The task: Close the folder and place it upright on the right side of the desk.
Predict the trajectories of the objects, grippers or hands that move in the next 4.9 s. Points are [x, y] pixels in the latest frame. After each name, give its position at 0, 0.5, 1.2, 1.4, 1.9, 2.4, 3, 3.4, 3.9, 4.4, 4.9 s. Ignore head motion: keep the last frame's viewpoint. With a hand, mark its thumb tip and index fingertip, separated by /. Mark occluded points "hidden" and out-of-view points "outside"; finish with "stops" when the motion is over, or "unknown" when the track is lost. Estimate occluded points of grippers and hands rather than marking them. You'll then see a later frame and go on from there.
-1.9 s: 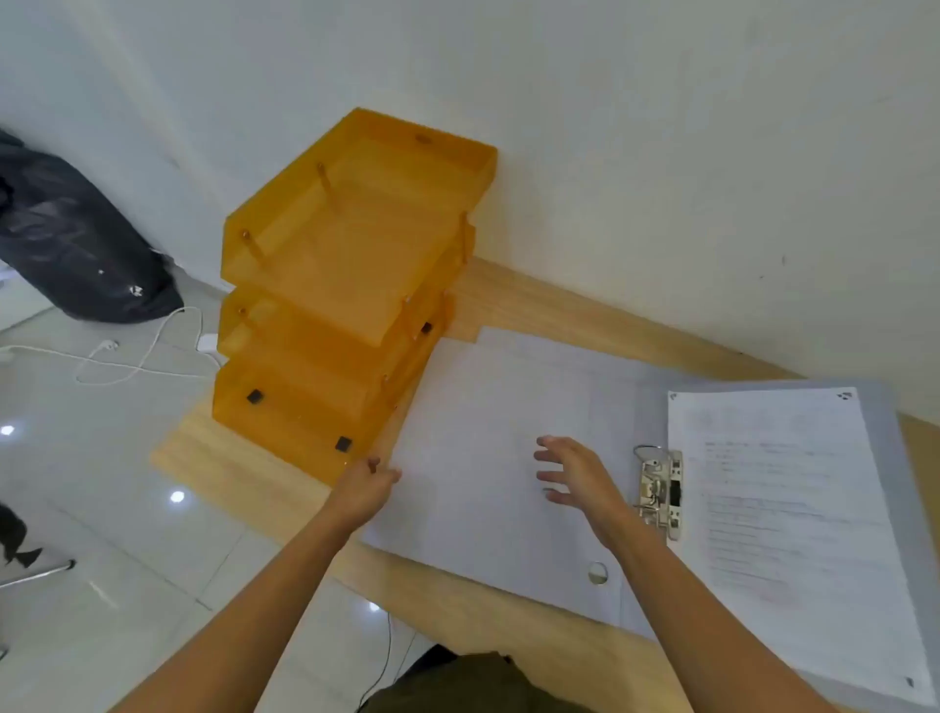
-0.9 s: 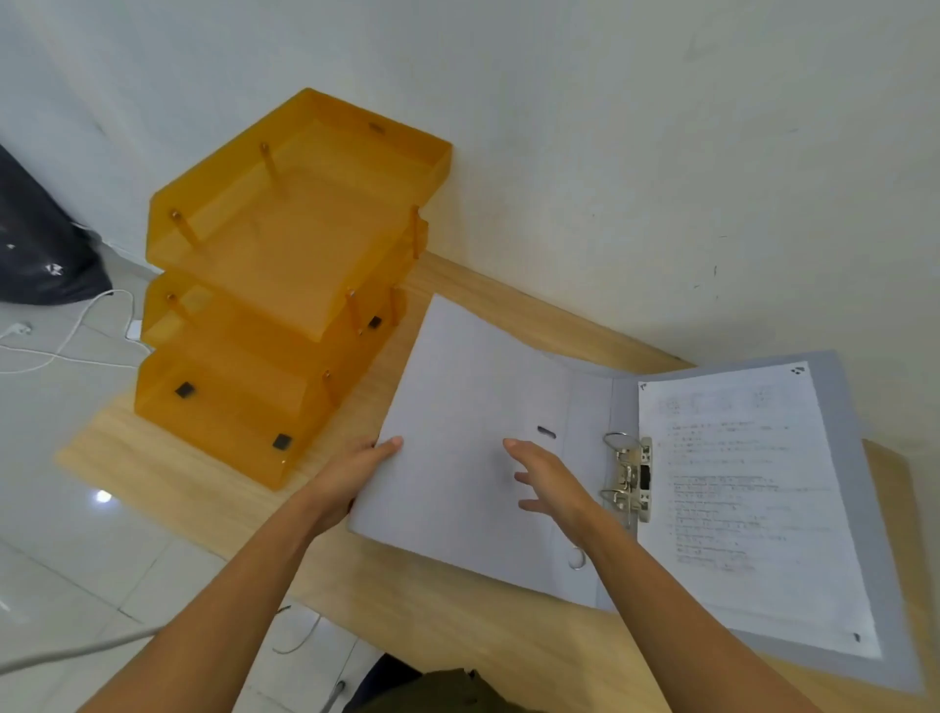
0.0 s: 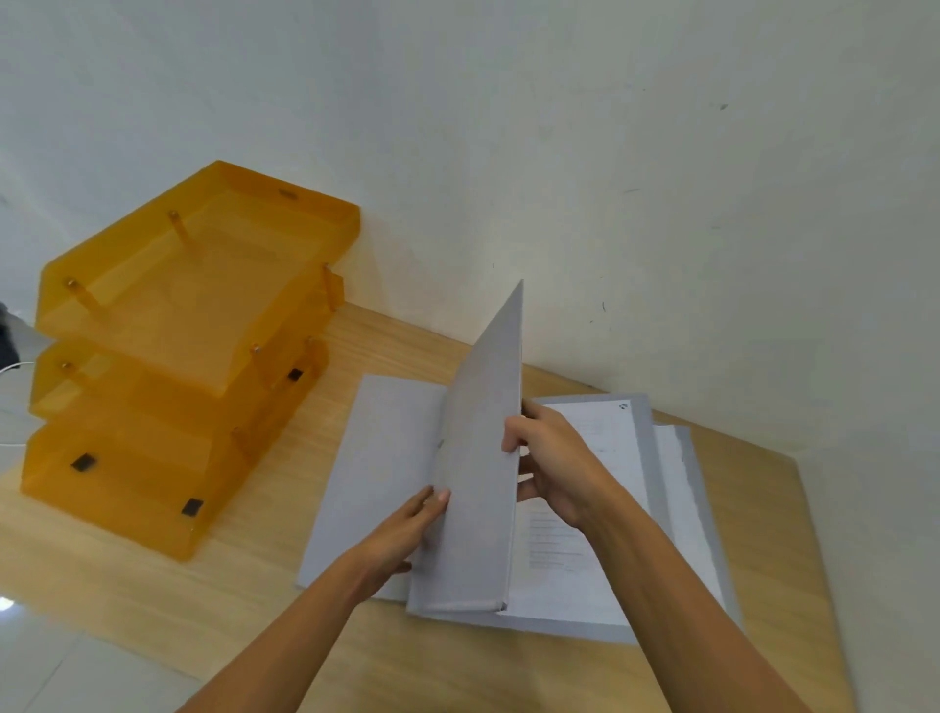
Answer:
grey lever arch folder: [507, 492] [442, 491] [456, 504] [462, 507] [499, 474] [653, 411] [889, 545] [872, 514] [895, 505] [892, 501] [887, 506]
left hand: [445, 483]/[429, 480] [375, 496]/[348, 494] [417, 518]/[383, 511] [393, 466]/[404, 508] [500, 436]/[520, 457] [679, 518]/[661, 409] [880, 673]/[877, 547] [858, 618]/[866, 527] [874, 614]/[855, 509] [861, 606]/[851, 510] [851, 586]/[833, 529]
right hand: [504, 447]/[479, 422] [502, 468]/[515, 445] [460, 559]/[483, 518] [466, 531]/[489, 506] [481, 459]/[509, 432] [727, 449]/[691, 395] [898, 645]/outside [921, 634]/[932, 593] outside outside [889, 628]/[881, 598]

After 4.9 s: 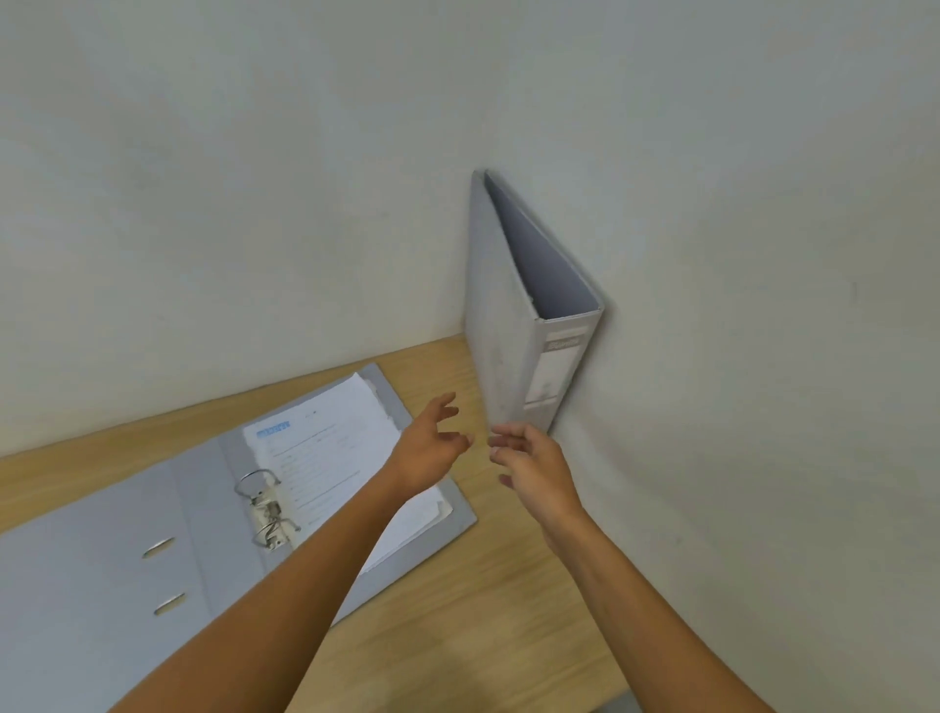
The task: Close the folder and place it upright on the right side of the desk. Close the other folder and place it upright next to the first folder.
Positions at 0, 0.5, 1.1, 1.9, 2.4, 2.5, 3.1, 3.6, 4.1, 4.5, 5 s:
grey lever arch folder: [228, 529] [228, 529] [228, 529] [161, 568] [232, 519] [231, 516] [307, 506] [302, 517] [301, 521] [299, 489] [324, 435]
left hand: [473, 436]/[456, 393] [132, 617]/[149, 588] outside outside [88, 619]/[91, 597] [91, 629]/[97, 624] [200, 609]/[171, 606] [214, 586]/[207, 578] [134, 532]/[206, 538] [176, 474]/[235, 469] [277, 499]/[266, 443]
right hand: [496, 454]/[490, 431] [243, 576]/[230, 571] outside/[94, 686] outside [115, 539]/[116, 517] [134, 535]/[142, 512] [327, 541]/[371, 479] [337, 544]/[332, 477] [249, 527]/[307, 489] [149, 526]/[250, 436] [203, 449]/[227, 406]

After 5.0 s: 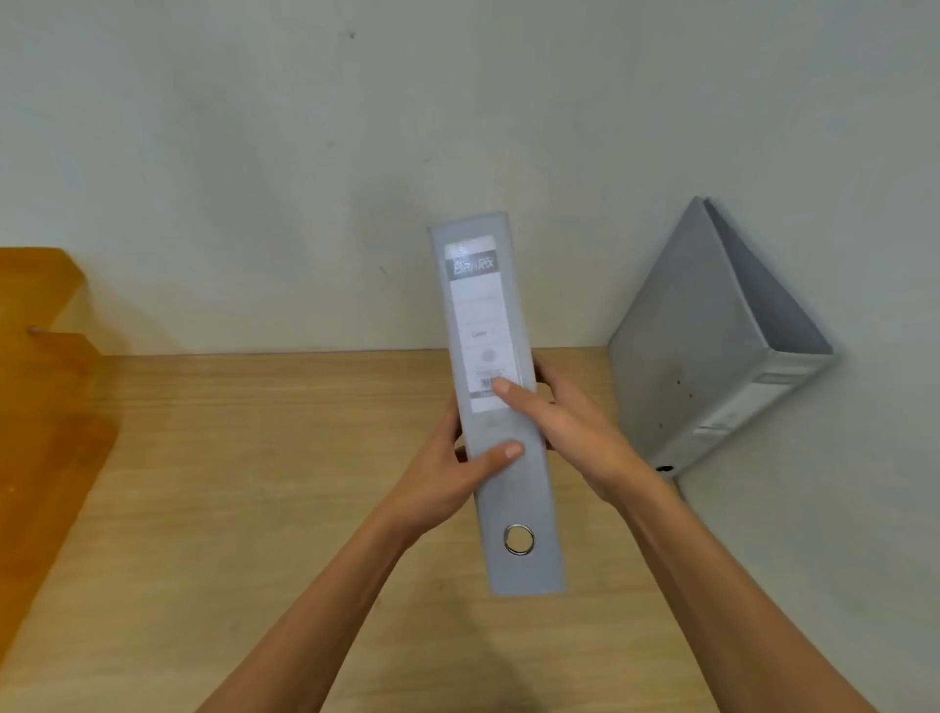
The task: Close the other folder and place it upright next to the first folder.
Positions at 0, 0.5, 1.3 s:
grey lever arch folder: [496, 404] [609, 387] [646, 358]
left hand: [516, 443]/[502, 395] [598, 496]/[572, 408] [637, 466]/[616, 382]
right hand: [492, 384]/[493, 355] [608, 473]/[619, 416] [690, 436]/[697, 439]

